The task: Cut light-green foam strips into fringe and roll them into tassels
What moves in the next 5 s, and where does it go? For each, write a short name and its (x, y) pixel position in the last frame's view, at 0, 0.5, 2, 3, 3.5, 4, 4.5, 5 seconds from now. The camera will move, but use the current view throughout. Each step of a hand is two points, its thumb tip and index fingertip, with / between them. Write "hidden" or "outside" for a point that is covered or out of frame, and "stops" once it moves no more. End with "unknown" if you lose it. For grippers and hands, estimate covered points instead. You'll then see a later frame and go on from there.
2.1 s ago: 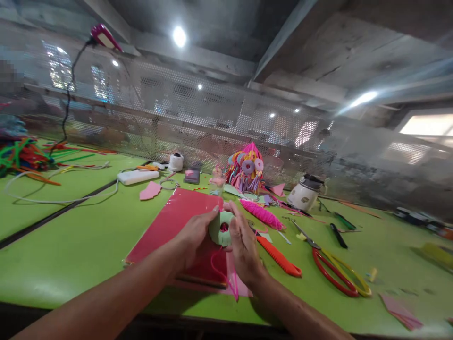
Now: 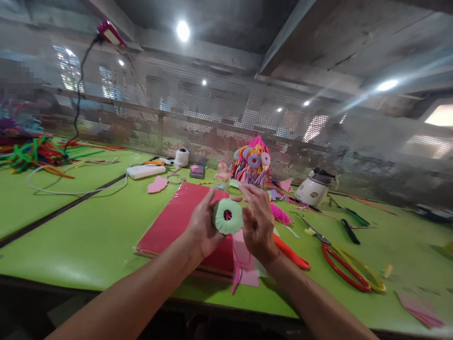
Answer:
left hand: (218, 188)/(238, 196) (215, 186)/(231, 194) (215, 189)/(236, 195) (222, 191)/(235, 201) (225, 194)/(235, 202) (219, 189)/(239, 207) (220, 189)/(237, 203) (219, 189)/(235, 199)
right hand: (246, 208)/(237, 189) (217, 228)/(227, 194) (221, 228)/(237, 196) (219, 230)/(242, 191) (217, 234)/(231, 198) (217, 236)/(234, 193) (220, 232)/(231, 198) (221, 230)/(235, 200)

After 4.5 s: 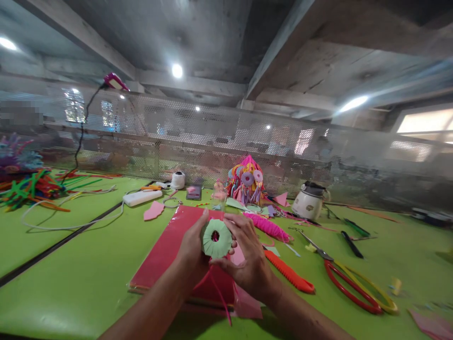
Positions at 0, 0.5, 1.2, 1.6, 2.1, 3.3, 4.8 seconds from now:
light-green foam ring with pink cord: (216, 238) (214, 235) (214, 237) (222, 239) (224, 246) (201, 202) (205, 239)
left hand: (212, 212)/(229, 225) (211, 212)/(227, 221) (214, 213)/(225, 214) (216, 212)/(233, 228) (233, 229)/(231, 231) (203, 187)/(201, 188) (217, 222)/(215, 225)
right hand: (214, 257)/(222, 220) (215, 255)/(226, 222) (225, 242)/(226, 220) (232, 230)/(232, 241) (234, 220)/(231, 239) (217, 249)/(208, 257) (219, 228)/(215, 226)

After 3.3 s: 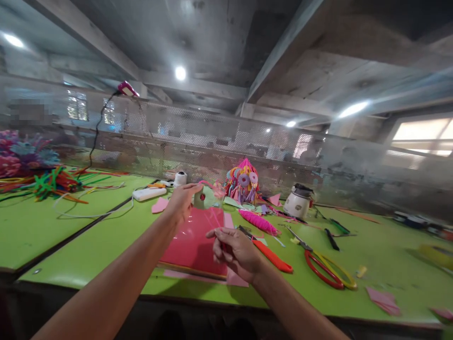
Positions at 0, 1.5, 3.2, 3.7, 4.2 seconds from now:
light-green foam ring with pink cord: (204, 197) (206, 228) (211, 231) (211, 237) (210, 238)
left hand: (206, 185)/(204, 186) (216, 215)/(215, 217) (218, 217)/(215, 220) (220, 222)/(216, 229) (218, 223)/(215, 228)
right hand: (216, 232)/(210, 238) (218, 220)/(214, 219) (210, 211)/(216, 222) (212, 207)/(214, 213) unknown

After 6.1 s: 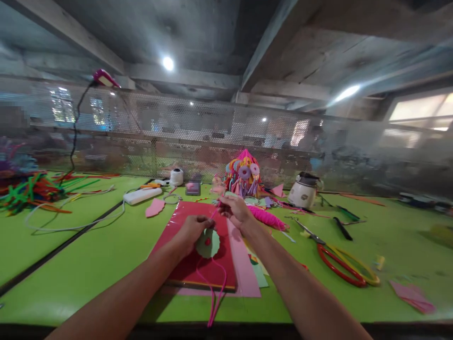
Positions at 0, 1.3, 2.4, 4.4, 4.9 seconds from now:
right hand: (219, 198)/(220, 200) (200, 189)/(201, 187) (188, 187)/(187, 183) unknown

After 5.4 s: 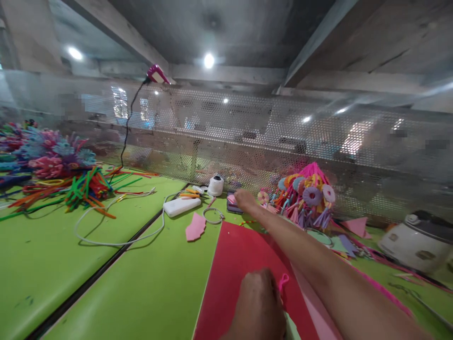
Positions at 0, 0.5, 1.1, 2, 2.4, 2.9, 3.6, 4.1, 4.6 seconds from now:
light-green foam ring with pink cord: (287, 337) outside (274, 326) (275, 330) (287, 336) outside outside outside (296, 336)
right hand: (232, 200)/(232, 195) (237, 192)/(239, 189) (287, 257)/(288, 272) (287, 322)/(291, 338) (306, 295)/(298, 310) (311, 294)/(313, 313) (313, 285)/(307, 294) (313, 268)/(310, 277) (314, 256)/(315, 264)

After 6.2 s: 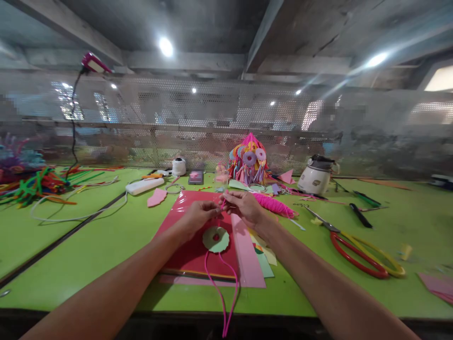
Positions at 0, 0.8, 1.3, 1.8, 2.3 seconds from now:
dark smartphone: (196, 177) (196, 177) (201, 172) (199, 171) (193, 152)
left hand: (224, 210)/(223, 213) (201, 199)/(203, 196) (209, 161)/(209, 160) (204, 170)/(201, 170) (193, 167)/(189, 161)
right hand: (224, 195)/(221, 200) (229, 197)/(226, 190) (221, 205)/(216, 202) (223, 203)/(216, 201) (220, 200)/(216, 198)

